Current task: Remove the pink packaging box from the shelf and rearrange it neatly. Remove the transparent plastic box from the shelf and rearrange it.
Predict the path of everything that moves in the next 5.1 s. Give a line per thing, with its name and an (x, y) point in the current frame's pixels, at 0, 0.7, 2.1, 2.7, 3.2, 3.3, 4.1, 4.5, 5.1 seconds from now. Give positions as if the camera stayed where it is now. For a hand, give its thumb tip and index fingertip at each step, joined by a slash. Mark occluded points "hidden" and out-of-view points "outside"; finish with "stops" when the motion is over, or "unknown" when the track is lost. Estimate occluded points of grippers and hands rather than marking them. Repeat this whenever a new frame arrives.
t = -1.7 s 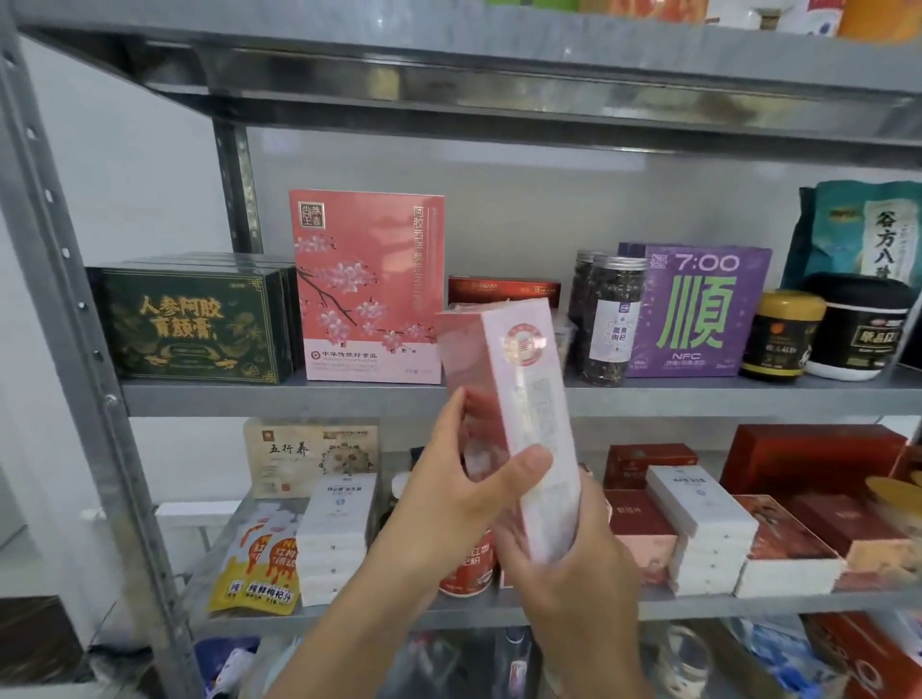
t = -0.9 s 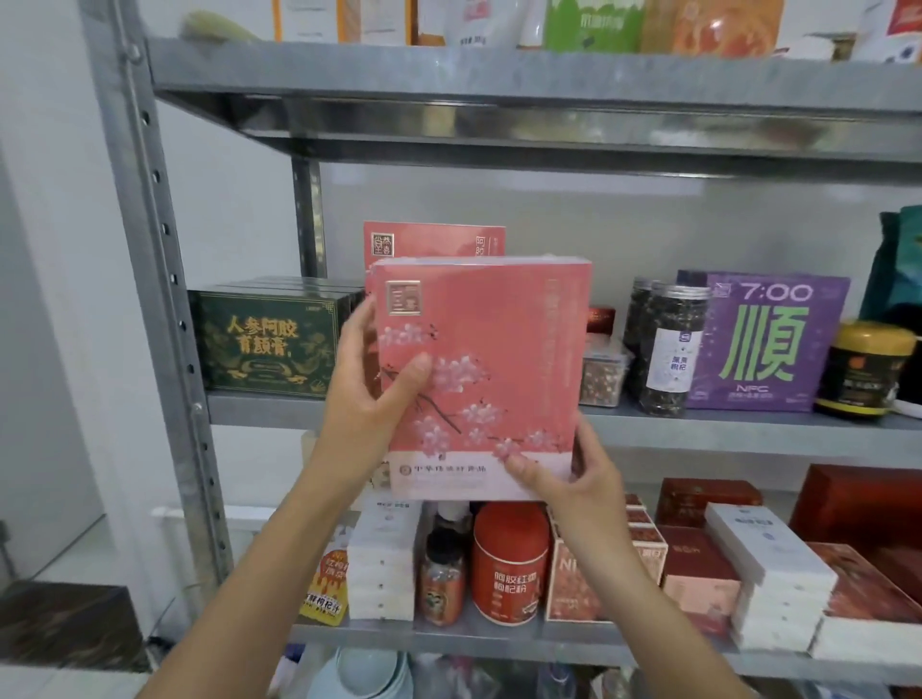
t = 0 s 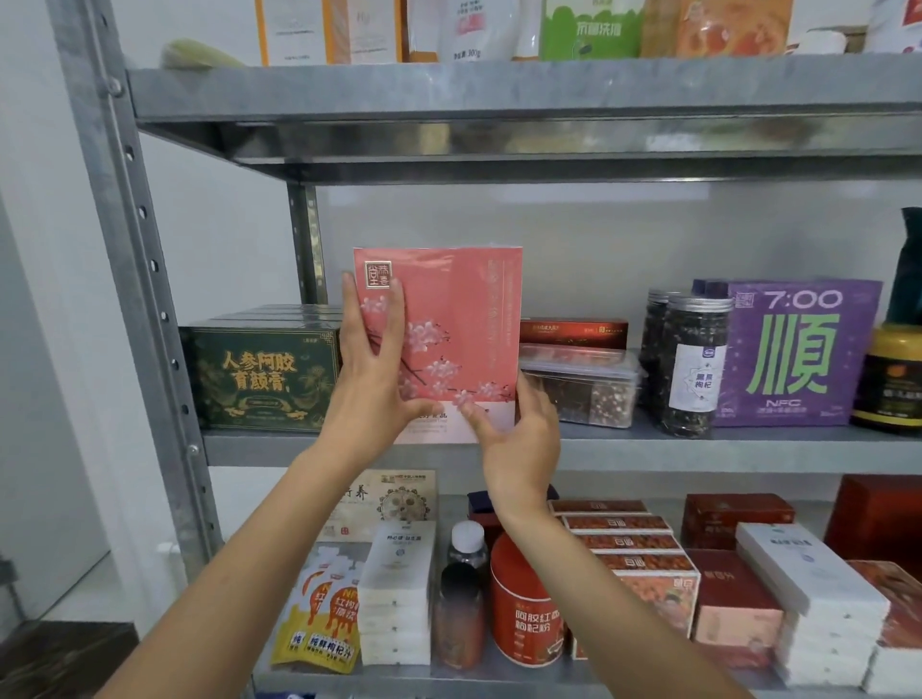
transparent plastic tea box: (579, 386) (550, 377) (576, 408) (590, 455) (576, 576) (583, 581) (595, 560) (649, 553) (623, 574)
left hand: (444, 408)/(387, 275) (420, 395)/(431, 301) (467, 452)/(448, 391) (538, 445)/(534, 429) (519, 580)/(496, 494) (524, 587)/(507, 502) (616, 635)/(550, 567) (551, 526)/(504, 480) (578, 548)/(556, 540)
right hand: (461, 395)/(511, 364) (540, 392)/(547, 348) (586, 451)/(587, 384) (576, 496)/(586, 472) (636, 612)/(603, 538) (638, 610)/(612, 552) (678, 581)/(643, 552) (701, 593)/(672, 536) (733, 500)/(646, 527)

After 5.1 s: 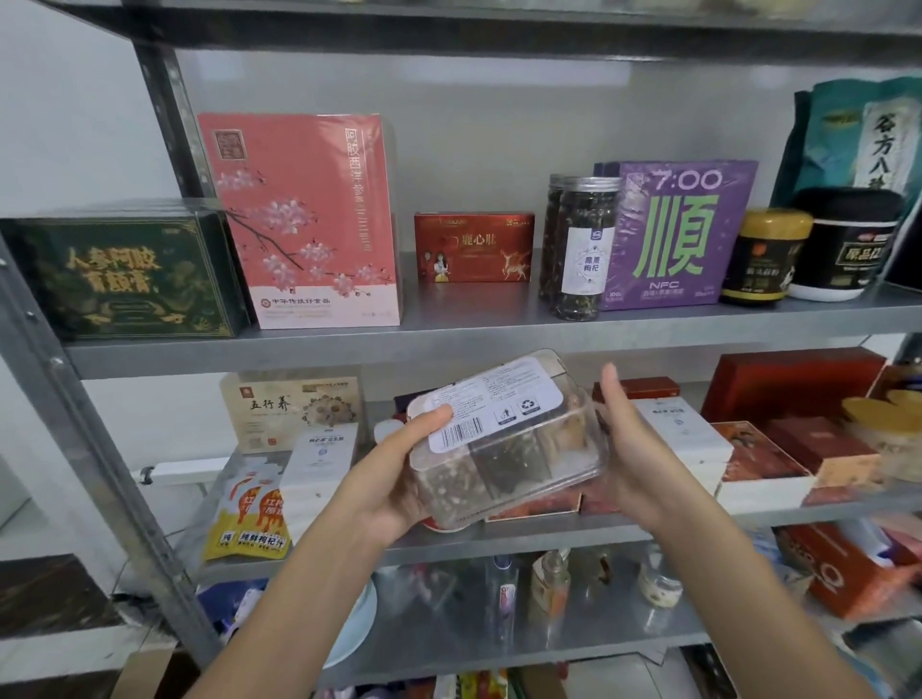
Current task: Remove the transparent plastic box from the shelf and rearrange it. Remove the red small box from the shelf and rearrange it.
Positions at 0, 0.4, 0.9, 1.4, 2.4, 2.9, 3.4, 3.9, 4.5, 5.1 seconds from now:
transparent plastic tea box: (504, 440) (498, 442) (497, 423) (459, 417) (480, 316) (482, 295) (468, 286) stops
small red box: (474, 248) (474, 248) (474, 248) (474, 248) (474, 248) (474, 248) (474, 248) (474, 248) (457, 235) (472, 150)
left hand: (460, 419)/(454, 421) (464, 411)/(462, 416) (504, 448)/(496, 398) (392, 449)/(408, 358) (467, 349)/(408, 279) (465, 330)/(397, 266) (458, 322)/(406, 271) (352, 270)/(295, 209) (349, 282)/(320, 226) (341, 280)/(321, 227)
right hand: (601, 368)/(531, 400) (576, 418)/(524, 394) (460, 474)/(499, 387) (525, 425)/(583, 312) (518, 343)/(548, 287) (511, 331)/(547, 277) (460, 324)/(488, 255) (455, 267)/(468, 218) (468, 240)/(468, 204) (516, 138)/(497, 111)

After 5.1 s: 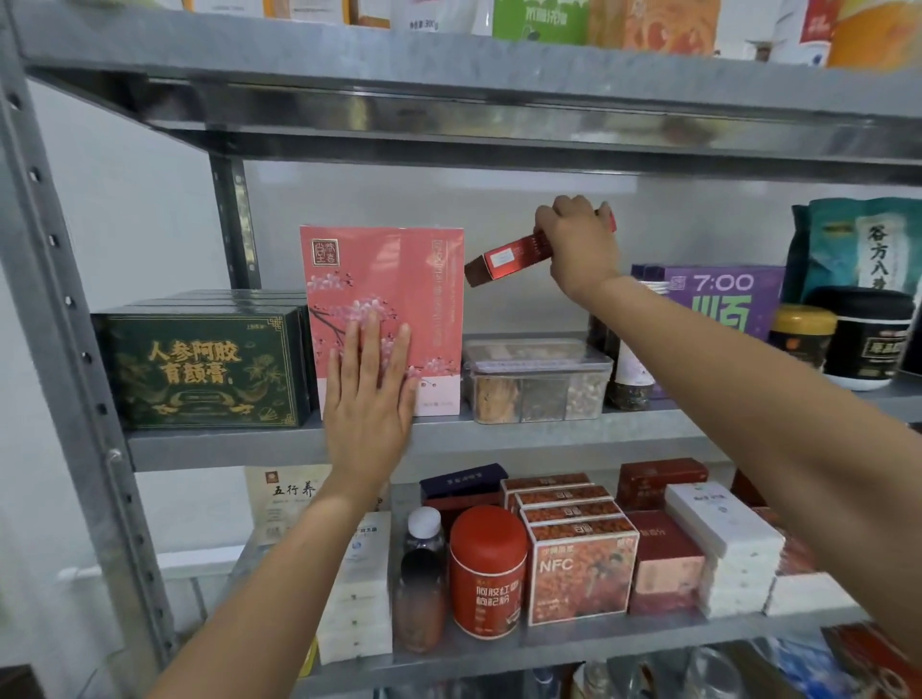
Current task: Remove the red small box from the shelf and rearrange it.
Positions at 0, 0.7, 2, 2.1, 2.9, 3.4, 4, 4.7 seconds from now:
small red box: (526, 252) (627, 397) (607, 583) (614, 587) (599, 576) (621, 578) (621, 412) (583, 258)
left hand: (410, 371)/(394, 322) (574, 442)/(565, 371) (620, 619)/(579, 568) (603, 626)/(568, 568) (503, 583)/(495, 538) (647, 606)/(594, 549) (548, 414)/(535, 366) (457, 242)/(431, 194)
right hand: (569, 244)/(550, 222) (649, 389)/(640, 345) (630, 673)/(622, 566) (662, 610)/(680, 535) (673, 616)/(661, 572) (621, 697)/(618, 586) (677, 423)/(692, 352) (622, 249)/(620, 193)

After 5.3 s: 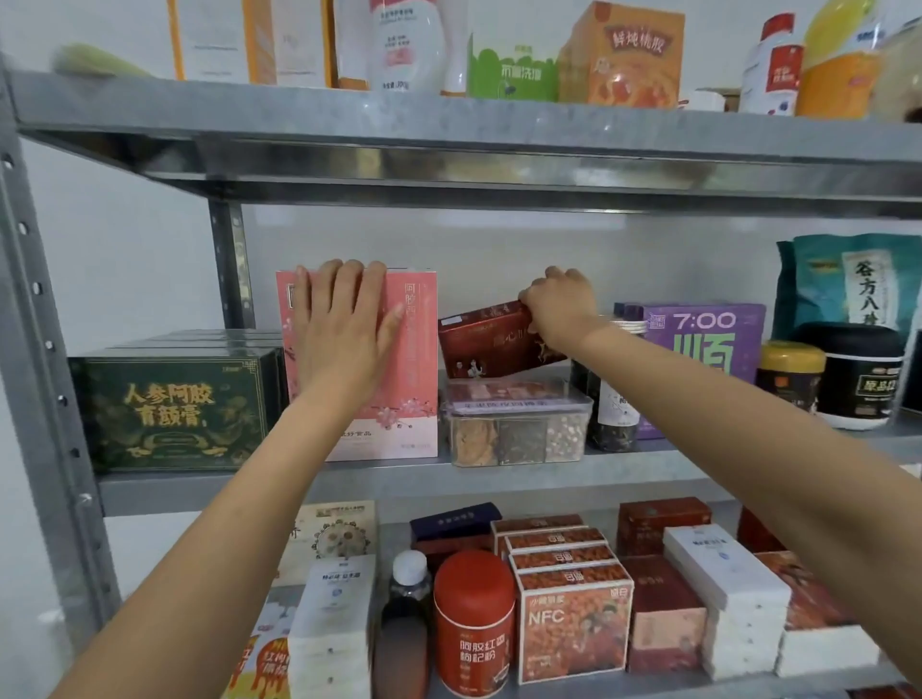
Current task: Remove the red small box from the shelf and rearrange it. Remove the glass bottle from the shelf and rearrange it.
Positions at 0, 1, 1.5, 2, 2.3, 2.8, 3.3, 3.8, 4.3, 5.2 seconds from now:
small red box: (500, 340) (496, 359) stops
silver-lidded jar of dark berries: (617, 404) (614, 387) (630, 390) (649, 431) (665, 518) (668, 610) (650, 644) (651, 664) (665, 677) (658, 649)
left hand: (392, 304)/(369, 273) (463, 345)/(439, 281) (526, 443)/(514, 393) (599, 439)/(571, 387) (618, 481)/(707, 543) (644, 556)/(716, 617) (636, 597)/(737, 654) (640, 611)/(697, 675) (675, 628)/(692, 658) (651, 598)/(666, 621)
right hand: (538, 316)/(535, 303) (613, 291)/(614, 290) (611, 364)/(644, 328) (632, 373)/(659, 346) (630, 421)/(643, 432) (636, 498)/(622, 530) (626, 533)/(615, 571) (623, 557)/(604, 575) (626, 549)/(627, 561) (632, 509)/(630, 535)

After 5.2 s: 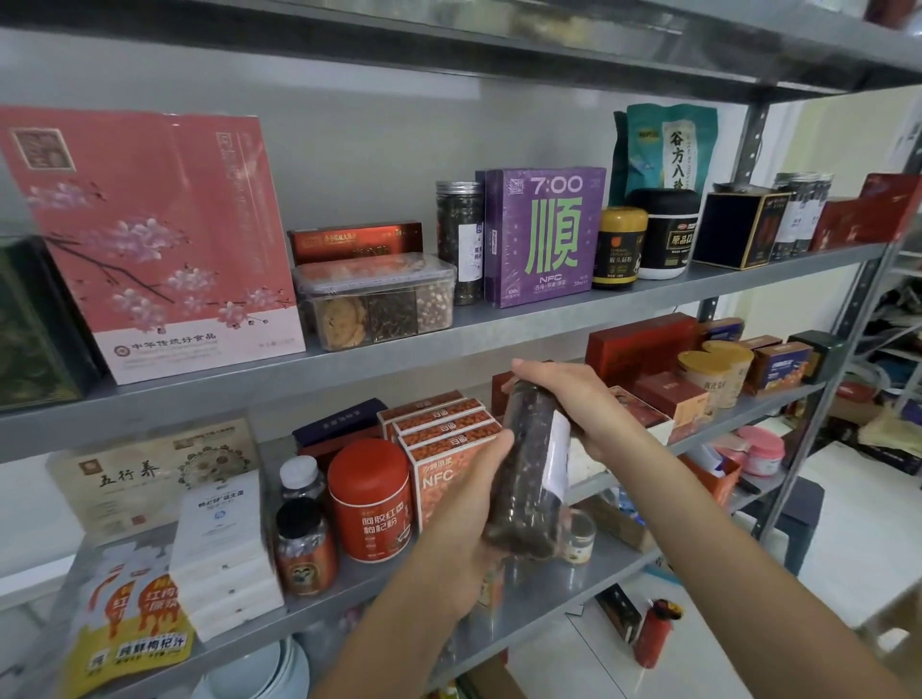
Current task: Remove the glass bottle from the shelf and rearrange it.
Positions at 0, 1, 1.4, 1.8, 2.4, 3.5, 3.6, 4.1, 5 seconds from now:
silver-lidded jar of dark berries: (532, 467) (548, 447) (586, 407) (586, 393) (531, 382) (471, 373) (467, 374) (451, 359) (477, 255)
silver-lidded jar of dark berries: (460, 242) (460, 242) (460, 242) (460, 242) (460, 242) (460, 243) (463, 243) (521, 210) (590, 323)
left hand: (525, 428)/(537, 446) (567, 440)/(572, 449) (591, 388)/(639, 398) (638, 395)/(597, 386) (590, 400)/(520, 366) (522, 378)/(462, 363) (516, 380)/(460, 363) (487, 372)/(446, 340) (500, 267)/(474, 186)
right hand: (505, 364)/(504, 389) (523, 338)/(512, 374) (587, 339)/(558, 355) (590, 321)/(552, 335) (512, 323)/(499, 305) (435, 202)/(453, 175) (438, 198)/(454, 171) (511, 160)/(530, 123) (577, 263)/(595, 240)

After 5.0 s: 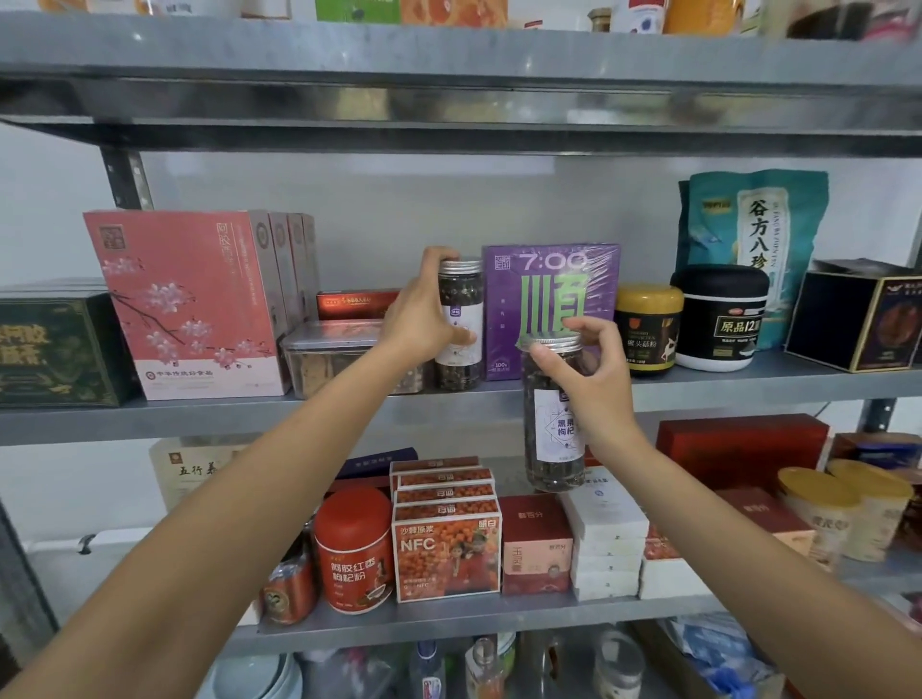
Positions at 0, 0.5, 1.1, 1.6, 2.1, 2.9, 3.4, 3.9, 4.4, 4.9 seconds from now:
silver-lidded jar of dark berries: (553, 412) (551, 413) (555, 483) (531, 505) (537, 541) (544, 546) (522, 521) (491, 435) (467, 334) (461, 325)
left hand: (476, 340)/(454, 261) (507, 340)/(483, 320) (541, 435)/(603, 491) (525, 470)/(566, 499) (541, 513)/(544, 530) (555, 555)/(544, 528) (550, 563)/(522, 507) (503, 485)/(469, 410) (400, 374)/(375, 335) (399, 376)/(372, 340)
right hand: (531, 346)/(562, 322) (545, 339)/(566, 328) (544, 401)/(523, 433) (534, 430)/(520, 449) (526, 441)/(525, 463) (535, 444)/(528, 451) (524, 459)/(515, 422) (485, 388)/(494, 338) (456, 287)/(461, 255) (441, 338)/(464, 249)

